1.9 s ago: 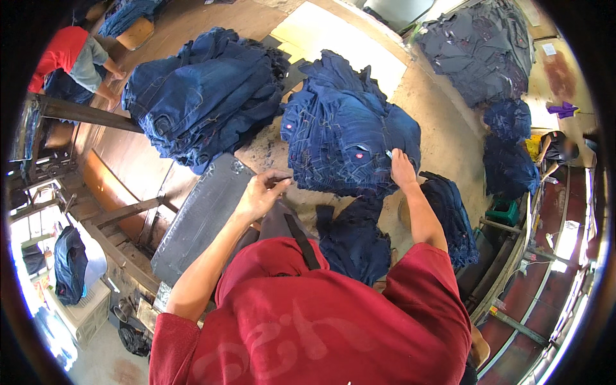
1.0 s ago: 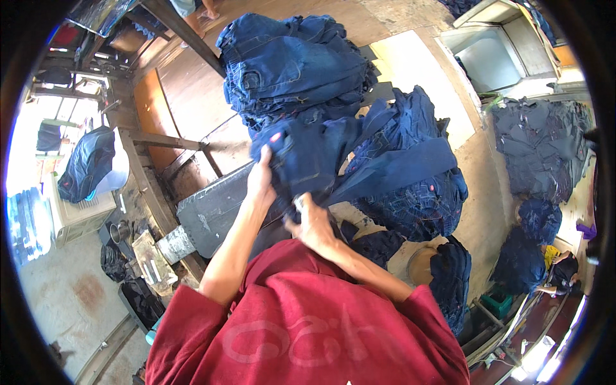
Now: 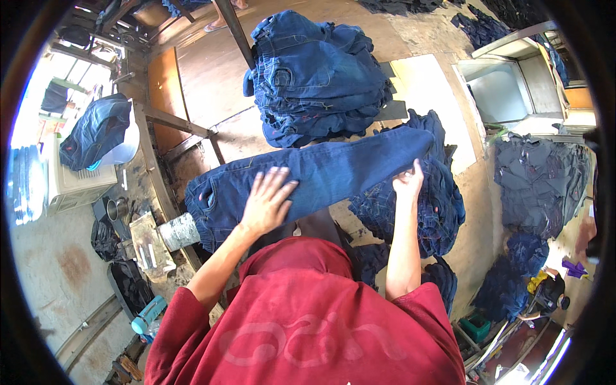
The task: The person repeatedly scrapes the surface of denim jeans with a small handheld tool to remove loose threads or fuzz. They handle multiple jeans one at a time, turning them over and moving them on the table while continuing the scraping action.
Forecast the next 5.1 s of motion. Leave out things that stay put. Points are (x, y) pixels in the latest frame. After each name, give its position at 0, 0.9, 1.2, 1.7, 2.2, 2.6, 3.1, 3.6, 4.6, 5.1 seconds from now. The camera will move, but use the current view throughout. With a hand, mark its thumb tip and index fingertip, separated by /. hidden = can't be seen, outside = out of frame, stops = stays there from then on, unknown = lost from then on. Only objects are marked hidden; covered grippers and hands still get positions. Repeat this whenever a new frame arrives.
blue denim jeans: (306, 178) (306, 183) (321, 179) (273, 192) (270, 202) (270, 202) (269, 202) (269, 201) (275, 202) (275, 203)
small metal scraping tool: hidden (234, 191) (246, 181) (419, 140) (303, 193) (293, 191) (290, 189) (289, 182) (295, 190) (296, 193)
left hand: (295, 204)/(298, 180) (359, 216)/(364, 194) (360, 220)/(365, 197) (237, 223)/(208, 195) (314, 169)/(289, 161) (313, 162)/(285, 160) (310, 146)/(291, 152) (309, 145)/(291, 154) stops
right hand: (415, 157)/(410, 156) (240, 194)/(240, 186) (245, 186)/(246, 178) (403, 137)/(416, 144) (303, 195)/(306, 187) (292, 188)/(291, 179) (289, 190)/(290, 185) (289, 177)/(289, 172) (294, 188)/(294, 184) (296, 188)/(295, 187)

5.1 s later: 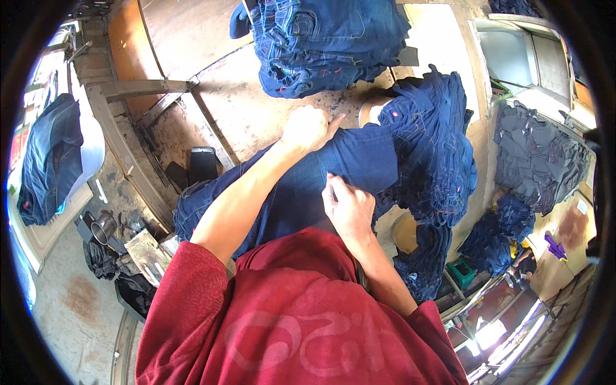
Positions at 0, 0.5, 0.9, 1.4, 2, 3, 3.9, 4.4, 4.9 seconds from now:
blue denim jeans: (300, 193) (302, 191) (302, 189) (310, 184) (306, 179) (293, 185) (298, 182) stops
small metal scraping tool: (332, 188) (335, 186) (335, 183) (400, 174) (430, 143) (267, 203) (273, 199) (276, 203) (278, 201)
left hand: (343, 119)/(320, 129) (342, 119)/(321, 128) (342, 119)/(320, 127) (335, 121)/(316, 120) (260, 189)/(251, 181) (262, 174)/(258, 163) (263, 173)/(259, 165) (264, 171)/(255, 167) (265, 169)/(260, 166)
right hand: (331, 181)/(331, 180) (331, 178)/(332, 178) (331, 176)/(332, 176) (393, 176)/(393, 172) (419, 130)/(415, 141) (268, 198)/(266, 192) (271, 196)/(272, 193) stops

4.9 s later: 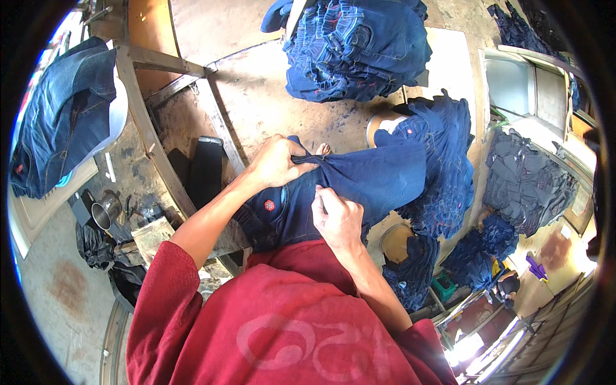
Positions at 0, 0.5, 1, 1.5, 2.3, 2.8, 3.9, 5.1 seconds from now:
blue denim jeans: (342, 181) (342, 183) (343, 182) (344, 182) (331, 196) (329, 192) (327, 216) (327, 217)
small metal scraping tool: (321, 200) (321, 208) (323, 204) (325, 203) (375, 199) (390, 206) (359, 255) (338, 270)
left hand: (309, 167)/(302, 163) (309, 164)/(303, 163) (310, 163)/(302, 162) (309, 164)/(301, 162) (272, 209)/(217, 188) (275, 234)/(274, 218) (287, 271)/(289, 241) (288, 272)/(288, 246)
right hand: (318, 193)/(319, 190) (321, 202)/(321, 198) (323, 202)/(323, 198) (325, 199)/(325, 195) (371, 199)/(369, 194) (387, 204)/(383, 197) (357, 259)/(357, 250) (332, 268)/(339, 271)

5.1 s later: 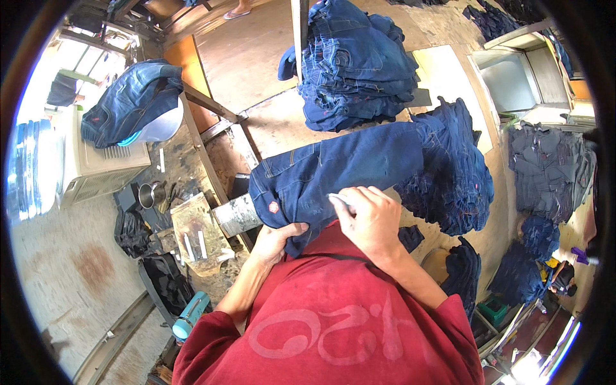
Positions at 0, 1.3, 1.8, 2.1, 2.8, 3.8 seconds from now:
small metal scraping tool: (340, 201) (325, 199) (320, 196) (319, 203) (327, 200) (375, 134)
left hand: (303, 229)/(303, 208) (306, 233)/(308, 209) (307, 233)/(310, 208) (308, 234)/(310, 209) (306, 236)/(308, 211) (284, 199)/(276, 190)
right hand: (334, 199)/(341, 203) (328, 204)/(332, 195) (322, 203)/(326, 193) (322, 205)/(327, 195) (332, 204)/(335, 195) (372, 140)/(374, 137)

